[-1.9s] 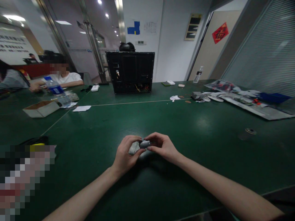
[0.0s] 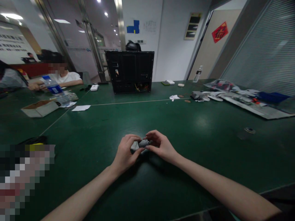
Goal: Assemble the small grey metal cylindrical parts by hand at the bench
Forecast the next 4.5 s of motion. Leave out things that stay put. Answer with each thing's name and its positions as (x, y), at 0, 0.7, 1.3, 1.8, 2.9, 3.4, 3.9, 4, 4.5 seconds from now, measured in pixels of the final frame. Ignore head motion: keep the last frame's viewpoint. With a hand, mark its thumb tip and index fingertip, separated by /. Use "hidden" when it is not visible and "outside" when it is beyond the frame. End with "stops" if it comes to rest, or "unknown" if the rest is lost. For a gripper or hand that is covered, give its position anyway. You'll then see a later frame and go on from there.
left hand: (141, 148)/(142, 142) (142, 152)/(144, 147) (143, 153)/(143, 149) (144, 153)/(144, 149) (143, 153)/(144, 148) (142, 152)/(142, 150) (141, 152)/(141, 150) (140, 152)/(141, 149) (140, 152)/(142, 147)
right hand: (146, 148)/(147, 137) (145, 153)/(144, 141) (144, 153)/(144, 141) (145, 153)/(144, 143) (146, 153)/(141, 145) (146, 153)/(141, 146) stops

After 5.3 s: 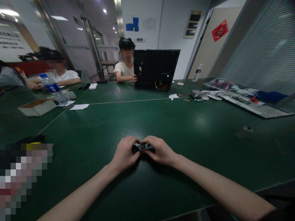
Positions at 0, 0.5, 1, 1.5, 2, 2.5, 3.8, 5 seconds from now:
small grey metal cylinder with flange: (142, 147) (141, 145) (141, 145) (142, 145) (142, 146) (141, 144) (221, 112) (223, 120)
left hand: (140, 150)/(140, 147) (138, 148)/(139, 142) (138, 147)/(140, 141) (141, 150)/(141, 143) (142, 152)/(143, 145) (141, 147)/(141, 142) (139, 142)/(138, 135) (139, 143)/(139, 140)
right hand: (145, 151)/(141, 146) (146, 150)/(142, 144) (146, 150)/(142, 144) (145, 150)/(141, 142) (145, 148)/(142, 145) (147, 146)/(144, 145) (216, 111)/(220, 110) (148, 149)/(146, 147)

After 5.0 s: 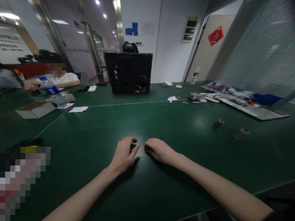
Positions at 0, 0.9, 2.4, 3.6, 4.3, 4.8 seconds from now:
tiny metal insert: hidden (145, 143) (144, 143) (223, 120) (222, 120) hidden
right hand: (147, 152)/(145, 150) (147, 141)/(146, 142) (146, 147)/(144, 143) (224, 120)/(225, 119) (223, 120)/(224, 120) unknown

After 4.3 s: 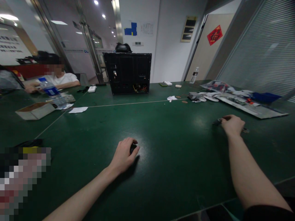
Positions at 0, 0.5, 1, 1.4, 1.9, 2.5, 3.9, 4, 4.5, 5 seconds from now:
larger grey metal cylinder with flange: (246, 131) (246, 131) (198, 127) (167, 124) (144, 148) (144, 147) (146, 150) stops
left hand: (139, 147)/(138, 145) (139, 147)/(139, 147) (139, 147)/(139, 146) (139, 147)/(139, 146) (137, 144)/(138, 145) (141, 151)/(141, 147) (146, 156)/(145, 149) stops

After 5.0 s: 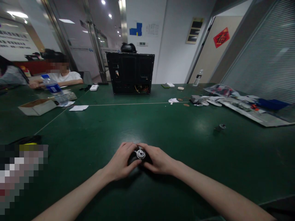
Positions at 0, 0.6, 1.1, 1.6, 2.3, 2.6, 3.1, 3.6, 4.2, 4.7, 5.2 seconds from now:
larger grey metal cylinder with flange: (141, 155) (140, 155) (140, 156) (141, 153) (140, 152) (144, 149) (141, 150) (137, 154) (139, 160) (140, 162) (141, 163)
left hand: (141, 160)/(142, 152) (140, 160)/(141, 153) (140, 161)/(140, 154) (140, 160)/(143, 151) (134, 148)/(137, 153) (135, 150)/(138, 154) (136, 151)/(138, 155) (140, 158)/(139, 153) stops
right hand: (144, 165)/(136, 146) (144, 164)/(135, 145) (144, 165)/(136, 146) (143, 166)/(138, 144) (143, 151)/(138, 145) (147, 140)/(143, 148) (141, 160)/(139, 141) (142, 165)/(134, 146) (142, 165)/(134, 146) (147, 164)/(135, 146) (143, 155)/(138, 151)

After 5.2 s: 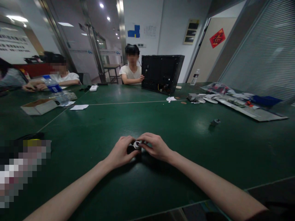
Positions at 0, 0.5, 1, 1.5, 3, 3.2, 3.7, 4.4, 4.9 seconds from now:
larger grey metal cylinder with flange: (137, 146) (138, 145) (136, 142) (135, 143) (237, 131) stops
tiny metal insert: hidden hidden hidden (139, 146) (139, 146) (139, 146) (138, 141) (139, 135) (139, 137)
left hand: (139, 151)/(138, 146) (140, 151)/(139, 146) (138, 148)/(136, 143) (138, 148)/(136, 142) (136, 145)/(135, 141) stops
right hand: (140, 145)/(136, 142) (141, 140)/(139, 139) (144, 148)/(142, 146) (142, 151)/(138, 141) unknown

